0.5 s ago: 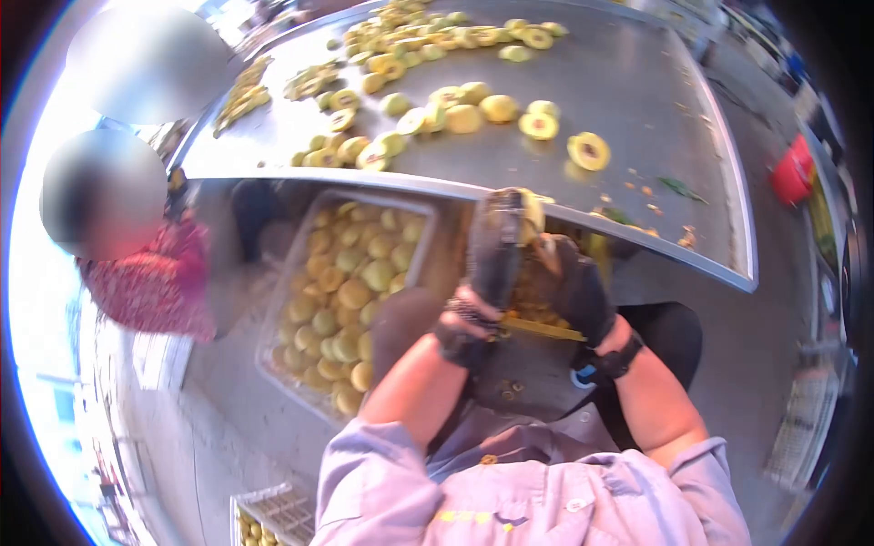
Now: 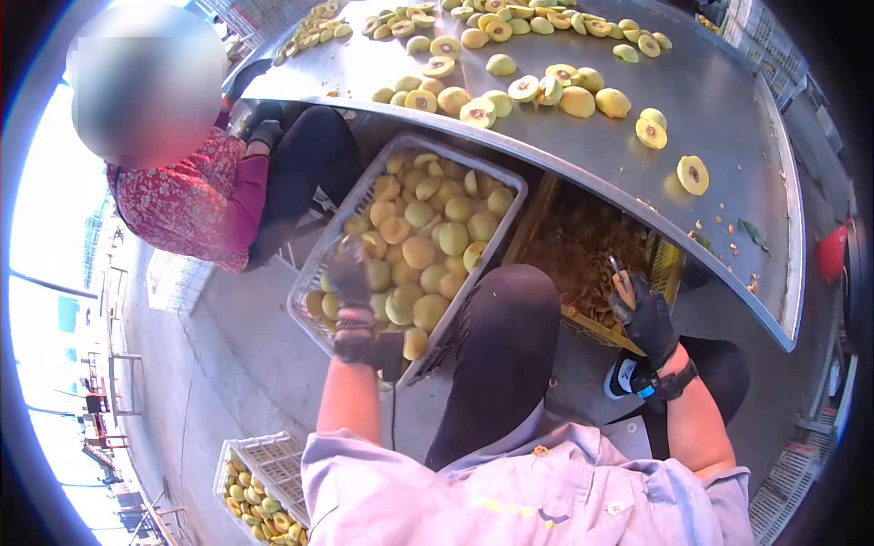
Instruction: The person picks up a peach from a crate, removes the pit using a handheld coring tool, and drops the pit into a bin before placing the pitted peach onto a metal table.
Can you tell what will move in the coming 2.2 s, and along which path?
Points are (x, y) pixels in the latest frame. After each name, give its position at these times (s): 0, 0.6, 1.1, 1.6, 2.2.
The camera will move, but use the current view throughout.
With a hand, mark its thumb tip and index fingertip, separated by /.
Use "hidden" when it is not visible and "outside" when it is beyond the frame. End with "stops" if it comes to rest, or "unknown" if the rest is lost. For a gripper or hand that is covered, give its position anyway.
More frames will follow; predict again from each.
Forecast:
wooden-handled coring tool: (623, 284) (605, 284) (613, 290) (607, 291) (601, 294)
left hand: (362, 250)/(356, 238) (440, 285)/(429, 261) (418, 312)/(400, 294) (400, 297)/(377, 287) (426, 352)/(417, 332)
right hand: (614, 301)/(621, 280) (597, 301)/(605, 276) (609, 306)/(617, 286) (603, 308)/(611, 287) (597, 307)/(605, 285)

